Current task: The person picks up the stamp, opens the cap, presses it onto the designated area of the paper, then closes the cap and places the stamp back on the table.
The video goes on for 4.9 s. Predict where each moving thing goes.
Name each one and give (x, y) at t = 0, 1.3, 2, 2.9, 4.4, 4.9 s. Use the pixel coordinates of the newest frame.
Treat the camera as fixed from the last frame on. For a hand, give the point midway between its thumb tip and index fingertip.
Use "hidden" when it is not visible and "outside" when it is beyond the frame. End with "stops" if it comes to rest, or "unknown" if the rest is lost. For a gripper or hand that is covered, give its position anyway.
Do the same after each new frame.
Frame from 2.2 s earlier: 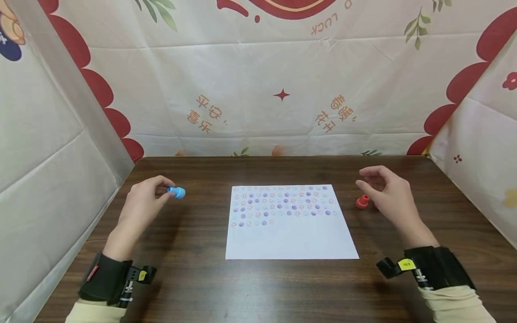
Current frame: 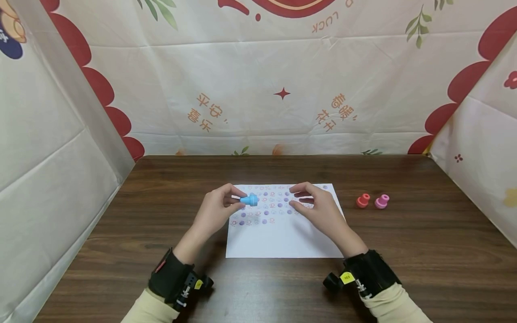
blue stamp: (250, 200) (262, 208) (263, 208) (248, 200) (276, 205) (279, 211)
blue stamp cap: (256, 200) (270, 208) (270, 208) (295, 200) (302, 200) (303, 199)
left hand: (253, 202) (267, 210) (267, 209) (252, 201) (282, 205) (288, 209)
right hand: (298, 197) (276, 209) (275, 208) (302, 202) (309, 201) (310, 199)

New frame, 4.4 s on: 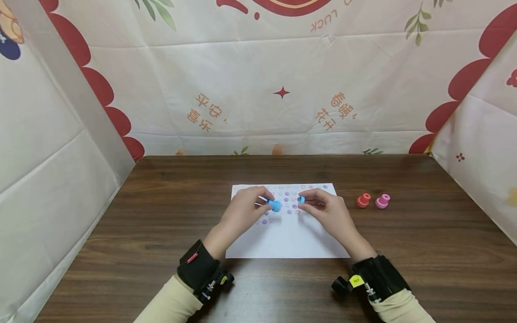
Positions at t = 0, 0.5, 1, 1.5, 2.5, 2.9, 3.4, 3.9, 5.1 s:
blue stamp: (275, 205) (278, 211) (280, 216) (281, 218) (281, 217) (280, 216) (280, 216) (281, 217) (278, 204)
left hand: (281, 205) (287, 209) (290, 212) (291, 215) (292, 214) (292, 214) (292, 214) (291, 214) (283, 205)

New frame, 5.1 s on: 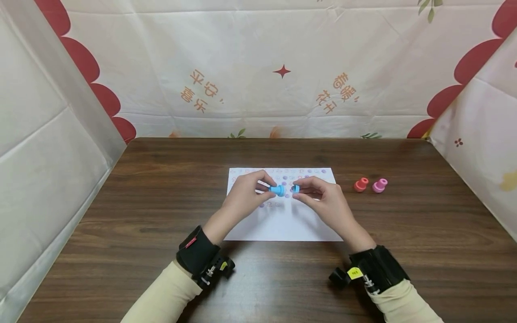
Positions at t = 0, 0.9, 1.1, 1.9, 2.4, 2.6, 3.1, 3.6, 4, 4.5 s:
blue stamp: (278, 190) (280, 193) (279, 194) (275, 198) (276, 198) (282, 189) (322, 171) (356, 165) (368, 171) (370, 181)
blue stamp cap: (296, 189) (288, 192) (287, 193) (282, 198) (283, 198) (289, 190) (329, 173) (357, 170) (363, 175) (364, 184)
left hand: (283, 191) (284, 194) (283, 195) (280, 199) (280, 199) (279, 191) (247, 174) (225, 173) (219, 175) (217, 177)
right hand: (302, 190) (293, 193) (292, 194) (286, 199) (283, 200) (289, 191) (329, 172) (362, 167) (371, 172) (375, 181)

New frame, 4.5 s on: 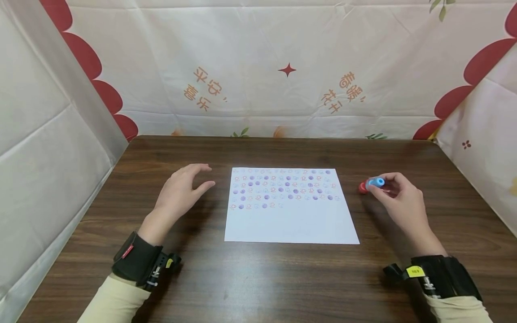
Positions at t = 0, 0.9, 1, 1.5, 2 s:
blue stamp: (376, 183) (369, 197) stops
blue stamp cap: (370, 186) (365, 200) stops
right hand: (382, 183) (376, 196) (376, 197) (375, 199) (381, 192)

